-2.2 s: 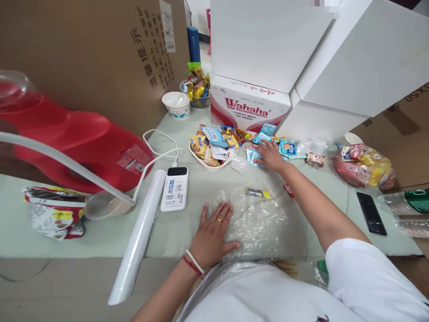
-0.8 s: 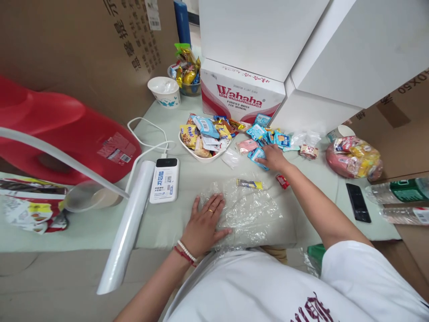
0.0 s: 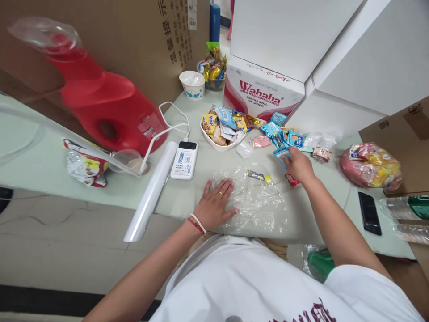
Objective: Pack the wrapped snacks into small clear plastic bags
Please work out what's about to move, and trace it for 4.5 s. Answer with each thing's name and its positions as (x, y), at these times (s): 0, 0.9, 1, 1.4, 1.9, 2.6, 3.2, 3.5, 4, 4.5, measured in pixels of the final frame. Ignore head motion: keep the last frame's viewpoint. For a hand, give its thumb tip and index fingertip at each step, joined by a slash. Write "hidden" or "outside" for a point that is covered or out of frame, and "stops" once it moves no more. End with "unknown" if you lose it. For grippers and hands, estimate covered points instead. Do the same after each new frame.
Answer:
clear plastic wrap sheet: (253, 201) (253, 201) (253, 201) (253, 201) (253, 201) (245, 199) (242, 185) (247, 185) (231, 195) (254, 190)
stack of light blue snack packets: (283, 156) (245, 195) (245, 195) (245, 195) (245, 195) (245, 195) (245, 195) (247, 193) (243, 193) (251, 190)
wrapped bundle of red and yellow snacks: (370, 166) (370, 166) (370, 166) (375, 152) (372, 129) (368, 134) hidden hidden hidden hidden
left hand: (237, 208)/(235, 185) (213, 227)/(229, 218) (216, 225)/(228, 217) (222, 227)/(231, 212) unknown
right hand: (281, 157)/(282, 153) (308, 187)/(307, 187) (336, 180)/(336, 186) (372, 159)/(360, 160) (371, 137)/(357, 137) (278, 229)/(271, 226) (257, 165)/(255, 161) (246, 170)/(243, 169) (257, 205)/(239, 201) (256, 207)/(245, 200)

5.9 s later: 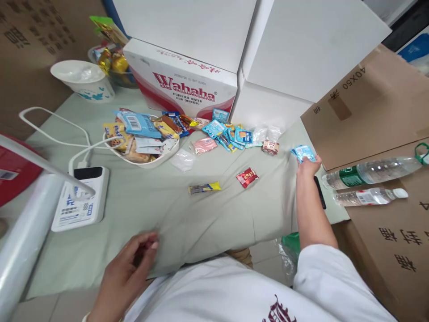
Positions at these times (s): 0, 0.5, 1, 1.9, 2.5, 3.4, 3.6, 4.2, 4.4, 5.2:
clear plastic wrap sheet: (304, 154) (292, 149) (280, 144) stops
stack of light blue snack packets: (304, 154) (292, 149) (280, 144) stops
clear plastic wrap sheet: hidden (270, 134) (261, 144) (192, 221) (202, 199) (208, 209) (195, 223) (197, 205) (193, 207) (199, 213)
left hand: (159, 245)/(160, 236) (158, 249)/(159, 242) (150, 259)/(155, 253) (180, 221)/(181, 220) (145, 235)/(149, 239) (173, 263)/(152, 284) (188, 217)/(185, 217) (169, 200)/(173, 205) (163, 198)/(169, 204) (159, 209)/(161, 213)
right hand: (300, 154)/(311, 149) (281, 133)/(281, 132) (259, 146)/(260, 147) (201, 215)/(207, 210) (211, 198)/(212, 200) (212, 197)/(214, 194) (200, 209)/(199, 206) (222, 193)/(224, 193) unknown

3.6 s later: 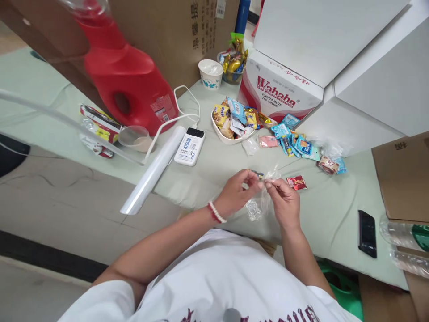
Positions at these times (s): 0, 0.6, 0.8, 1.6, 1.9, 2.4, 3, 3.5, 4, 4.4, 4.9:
clear plastic wrap sheet: (261, 192) (263, 181) (261, 181) (263, 188) (247, 204) (252, 185) (251, 191) (249, 191) (262, 200) (272, 197) (303, 197)
left hand: (263, 185)/(255, 185) (251, 168)/(245, 174) (246, 165)/(243, 172) (242, 171)/(235, 176) (220, 172)/(212, 179) (234, 176)/(227, 178) (240, 183)/(232, 174) (223, 176)/(219, 172) (249, 178)/(245, 180) (258, 180)/(256, 182) (274, 183)/(273, 187)
right hand: (267, 184)/(266, 182) (286, 181)/(284, 183) unknown

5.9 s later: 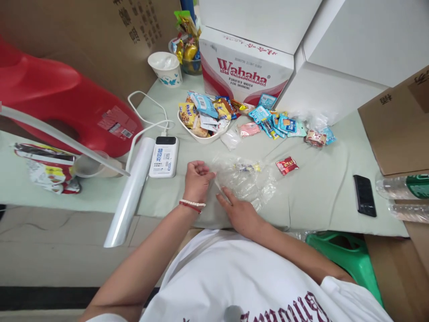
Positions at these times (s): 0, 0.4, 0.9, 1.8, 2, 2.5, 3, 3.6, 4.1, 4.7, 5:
clear plastic wrap sheet: (247, 183) (244, 191) (247, 194) (233, 191) (233, 191) (233, 191) (233, 191) (233, 191) (233, 191) (233, 191) (236, 194)
stack of blue biscuit packets: (287, 125) (287, 125) (287, 125) (279, 124) (280, 122) (282, 121) (275, 125) (280, 128) (233, 186) stops
left hand: (215, 172)/(203, 165) (224, 178)/(228, 179) (227, 189)/(230, 177) (216, 184)/(220, 168) (216, 184)/(220, 168) (216, 184)/(220, 170) (216, 184)/(219, 170) (216, 185)/(219, 171) (217, 186)/(220, 172) (204, 197)/(217, 186) (200, 220)/(207, 218)
right hand: (233, 211)/(218, 196) (213, 232)/(202, 223) (261, 166)/(259, 168) (285, 133)/(283, 117) (285, 132)/(283, 116) (282, 131)/(281, 115) (277, 136)/(278, 125) (277, 135)/(280, 124) (244, 195)/(233, 175) (250, 210)/(244, 192) (260, 220)/(256, 220)

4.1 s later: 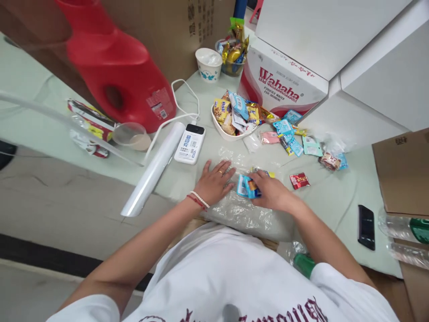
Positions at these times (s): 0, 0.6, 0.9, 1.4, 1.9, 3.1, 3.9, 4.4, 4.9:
clear plastic wrap sheet: (245, 195) (245, 195) (245, 194) (246, 180) (243, 184) (249, 187) (266, 191) (350, 186) (345, 160)
stack of blue biscuit packets: (248, 186) (245, 187) (245, 187) (245, 187) (245, 187) (250, 188) (268, 191) (351, 186) (345, 160)
left hand: (232, 182)/(237, 170) (220, 190)/(234, 182) (210, 210)/(217, 210) (223, 172)/(219, 173) (225, 170)/(218, 162) (244, 183)/(240, 177) (260, 201)/(269, 187) (259, 207)/(268, 202) (228, 202)/(234, 198)
right hand: (257, 197)/(250, 175) (261, 212)/(259, 194) (268, 224)/(263, 224) (270, 172)/(269, 170) (253, 177)/(245, 175) (263, 188)/(260, 189) (277, 193)/(271, 183) (350, 191)/(356, 190) (355, 161)/(360, 161)

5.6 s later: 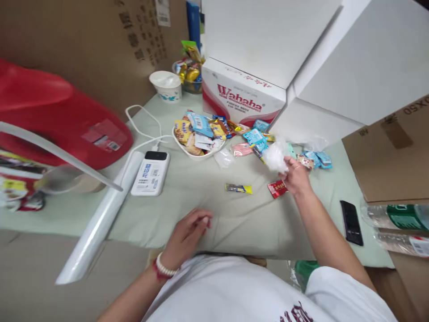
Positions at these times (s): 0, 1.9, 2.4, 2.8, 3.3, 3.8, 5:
white square bowl: (199, 144) (265, 122) (350, 196) (337, 190) stops
crumpled clear plastic piece: (275, 158) (178, 237) (196, 221) (213, 212) (208, 210) (215, 203) (241, 206)
small folded clear plastic piece: hidden hidden hidden hidden (231, 209) (262, 176) (262, 176)
left hand: (209, 216)/(213, 217) (180, 240)/(182, 222) (200, 226)/(197, 209) (212, 210)/(208, 199) (205, 206)/(206, 204) (217, 202)/(211, 205) (235, 202)/(229, 206)
right hand: (280, 160)/(280, 161) (282, 142)/(289, 144) (341, 203)/(342, 204) (292, 195)/(291, 188) (240, 204)/(239, 204) (249, 197)/(249, 191) (253, 218)/(257, 217)

